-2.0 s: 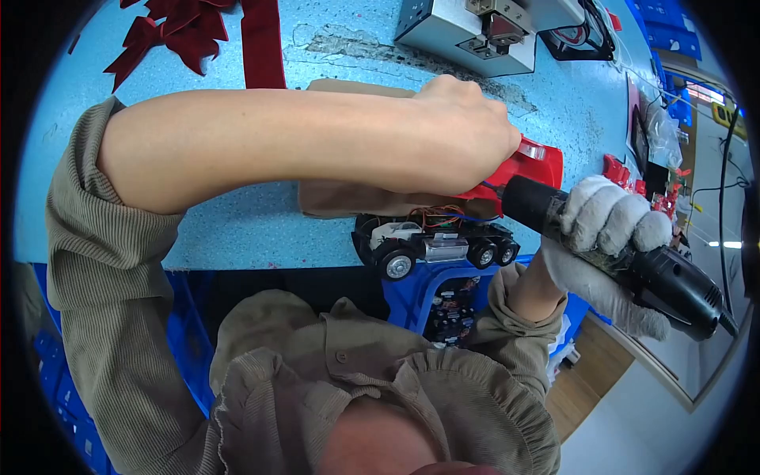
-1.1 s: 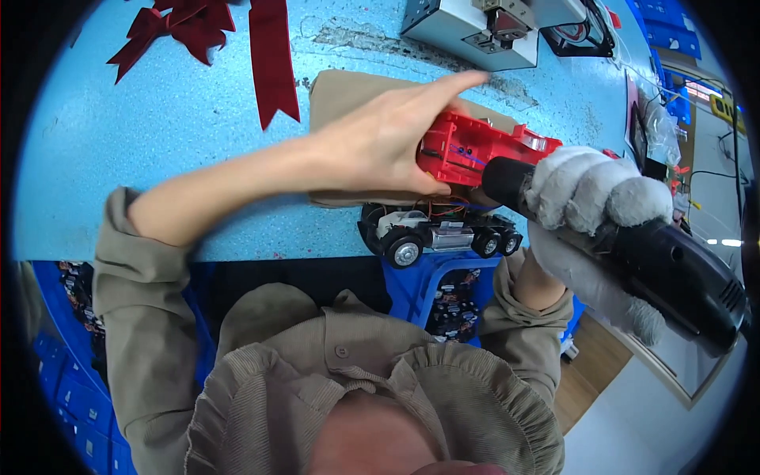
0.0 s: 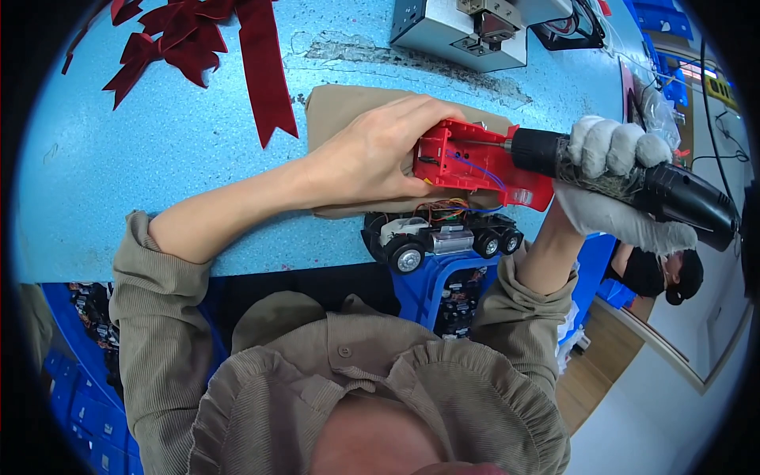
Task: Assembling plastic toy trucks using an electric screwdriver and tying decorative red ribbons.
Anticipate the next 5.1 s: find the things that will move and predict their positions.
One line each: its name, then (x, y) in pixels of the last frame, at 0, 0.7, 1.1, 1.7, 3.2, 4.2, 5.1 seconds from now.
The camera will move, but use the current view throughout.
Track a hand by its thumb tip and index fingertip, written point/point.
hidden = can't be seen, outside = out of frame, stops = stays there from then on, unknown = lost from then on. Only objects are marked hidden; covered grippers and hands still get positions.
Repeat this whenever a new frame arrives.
black electric screwdriver: (617, 175) (674, 250) (533, 165) (534, 186) stops
red toy truck cab: (481, 164) (493, 166) (497, 200) (171, 203) hidden hidden hidden
black wheeled truck chassis: (444, 239) (444, 239) (444, 239) (268, 220) hidden hidden hidden
red toy truck cab: hidden hidden (630, 204) (630, 204) (518, 89) (501, 174) (501, 174)
black wheeled truck chassis: hidden hidden hidden hidden hidden (502, 341) (439, 244)
left hand: (434, 182)/(461, 122) (434, 166)/(457, 105) (428, 207)/(490, 160) (230, 281)/(227, 255) (531, 172)/(513, 85) (495, 312)/(526, 308) (425, 119)/(470, 86)
right hand: (678, 270)/(650, 154) (689, 290)/(692, 186) (528, 175)/(544, 167) (296, 305)/(275, 320) (590, 266)/(596, 254) (533, 332)/(530, 315) (525, 237)/(518, 224)

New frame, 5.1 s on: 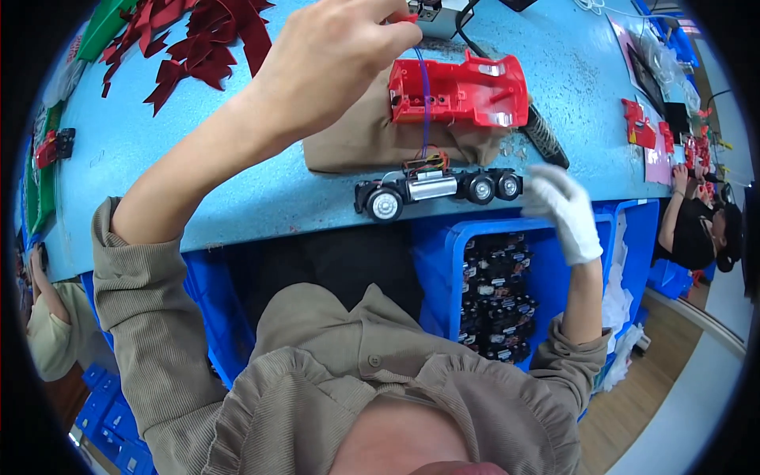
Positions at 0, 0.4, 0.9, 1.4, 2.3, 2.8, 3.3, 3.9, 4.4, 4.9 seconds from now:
black electric screwdriver: (538, 131) (560, 110) (634, 23) outside (569, 101) (550, 87) outside (575, 57) (585, 40) (519, 93)
red toy truck cab: (458, 93) (458, 93) (485, 94) (481, 85) (472, 80) (402, 62) (426, 73) (424, 80) (434, 83) (466, 93)
left hand: (381, 68)/(402, 29) (428, 76)/(436, 63) (432, 119)/(443, 101) (433, 116)/(440, 100) (443, 127)/(451, 100) (424, 132)/(424, 21) (421, 133)/(431, 68) (424, 137)/(434, 69) (433, 133)/(446, 72) (415, 120)/(420, 66)
right hand: (536, 183)/(531, 177) (549, 130)/(560, 108) unknown

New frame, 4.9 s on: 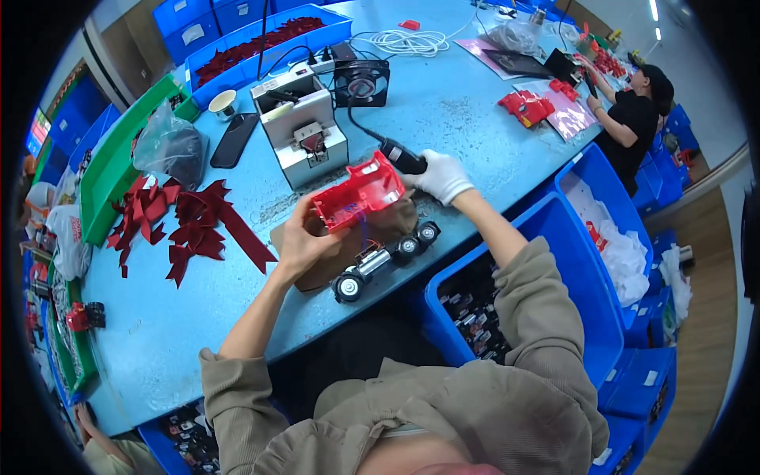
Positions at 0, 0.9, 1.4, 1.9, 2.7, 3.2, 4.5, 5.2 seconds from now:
black electric screwdriver: (410, 163) (433, 176) stops
red toy truck cab: (359, 194) (138, 335) (100, 337) stops
black wheeled truck chassis: (382, 260) (182, 328) (123, 335) stops
red toy truck cab: (526, 108) (526, 108) (520, 103) (523, 98) (495, 85) (349, 190) (354, 199) (354, 199)
black wheeled truck chassis: hidden hidden hidden hidden hidden hidden (557, 272) (406, 307)
left hand: (342, 229)/(327, 193) (158, 329)/(151, 310) (230, 352)/(229, 324) (232, 333)/(228, 312) (288, 273)/(283, 254) (353, 198)/(351, 165) (416, 282)/(432, 250) (283, 250)/(285, 240)
right hand: (406, 173)/(421, 161) (364, 302)/(350, 296) (522, 113)/(536, 100) (528, 108)/(545, 103) (504, 96)/(493, 89) (516, 208)/(518, 199) (570, 306)/(550, 289) (470, 261)/(442, 286)

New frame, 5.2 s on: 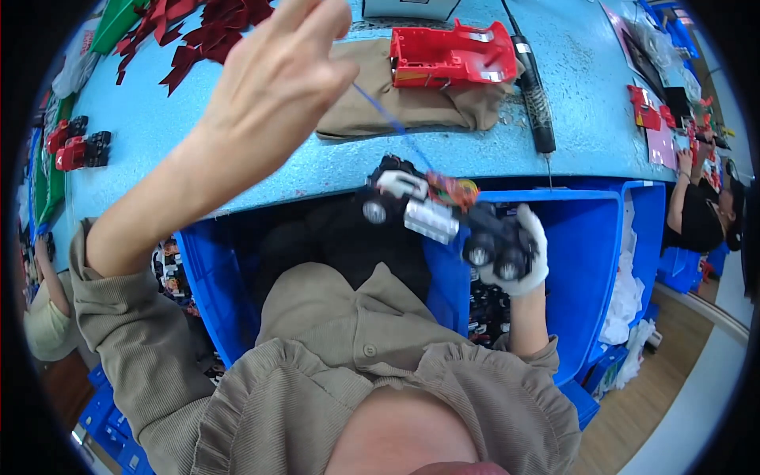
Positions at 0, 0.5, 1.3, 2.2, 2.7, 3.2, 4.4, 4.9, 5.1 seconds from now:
black electric screwdriver: (533, 95) (533, 95) outside (631, 22) (562, 49) (540, 35) outside outside (644, 63)
red toy truck cab: (454, 56) (454, 56) (482, 67) (482, 66) (483, 56) (455, 50) (441, 59) (433, 55) (437, 54)
black wheeled truck chassis: (442, 220) (438, 147) stops
left hand: (323, 70)/(335, 56) (427, 28)/(424, 23) (427, 73)/(431, 63) (433, 70)/(437, 60) (439, 85)/(445, 63) (418, 84)/(438, 61) (403, 101)/(416, 45) (399, 99)/(414, 46) (406, 97)/(417, 44)
right hand: (531, 209)/(485, 215) (555, 94)/(561, 92) unknown

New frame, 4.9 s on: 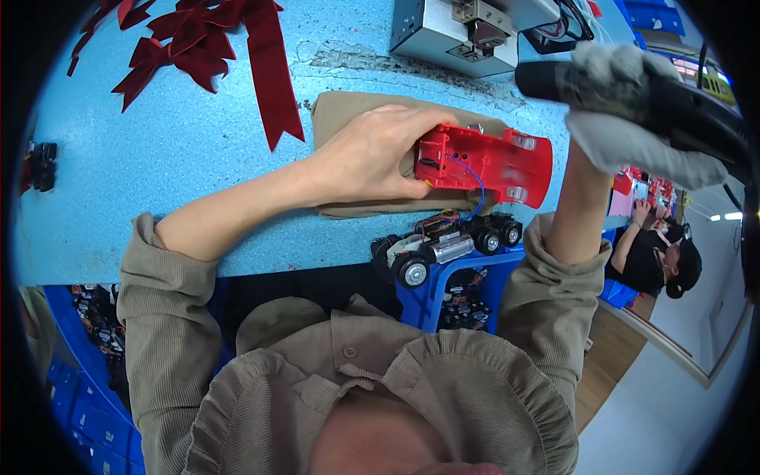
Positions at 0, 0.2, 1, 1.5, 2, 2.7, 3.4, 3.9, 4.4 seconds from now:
black electric screwdriver: (629, 101) (653, 234) (655, 247) (650, 198) (604, 164) (541, 130) stops
red toy truck cab: (483, 164) (489, 169) (466, 161) (485, 187) (458, 362) (110, 230) (47, 194) stops
black wheeled truck chassis: (449, 245) (449, 245) (449, 245) (449, 245) (450, 248) (192, 237) hidden hidden (90, 172)
left hand: (420, 180)/(456, 125) (427, 179)/(460, 124) (427, 174)/(456, 118) (438, 175)/(457, 119) (455, 245)/(496, 212) (176, 230)/(175, 204) (145, 116)/(189, 74) (295, 181)/(343, 170) (404, 269)/(444, 272)
right hand: (708, 237)/(658, 75) (696, 299)/(690, 250) (652, 275)/(615, 140) (643, 165)/(642, 150) (493, 214)/(515, 188) (228, 263)/(201, 272) (461, 298)/(466, 299) (418, 268)/(432, 286) (442, 309)/(445, 317)

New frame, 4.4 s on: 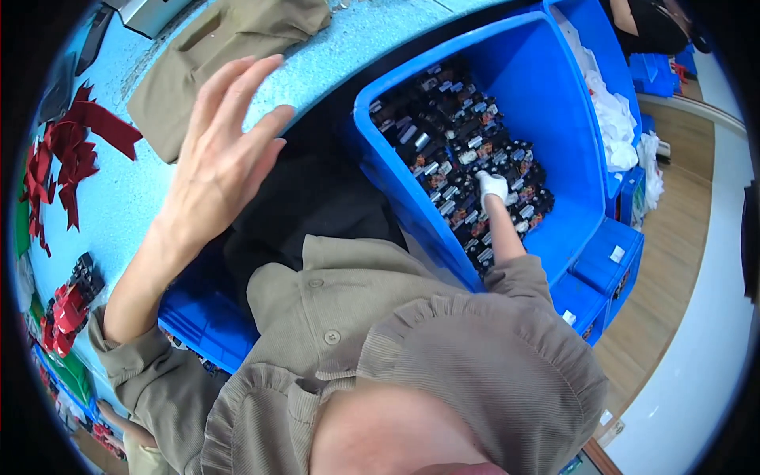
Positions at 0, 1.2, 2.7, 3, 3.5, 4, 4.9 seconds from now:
black wheeled truck chassis: hidden (590, 106) (312, 3) outside (327, 88) (268, 59) (275, 97)
black wheeled truck chassis: hidden (494, 72) outside stops
left hand: (263, 146)/(286, 112) (296, 163)/(304, 132) (273, 11)/outside (278, 17)/outside (264, 77)/(286, 83) (217, 130)/(210, 53) (218, 55)/(223, 38)
right hand: (475, 173)/(488, 180) (610, 113)/(596, 73) outside (405, 3)/outside (404, 19)/(387, 2) (372, 47)/outside (383, 35)/(362, 2)

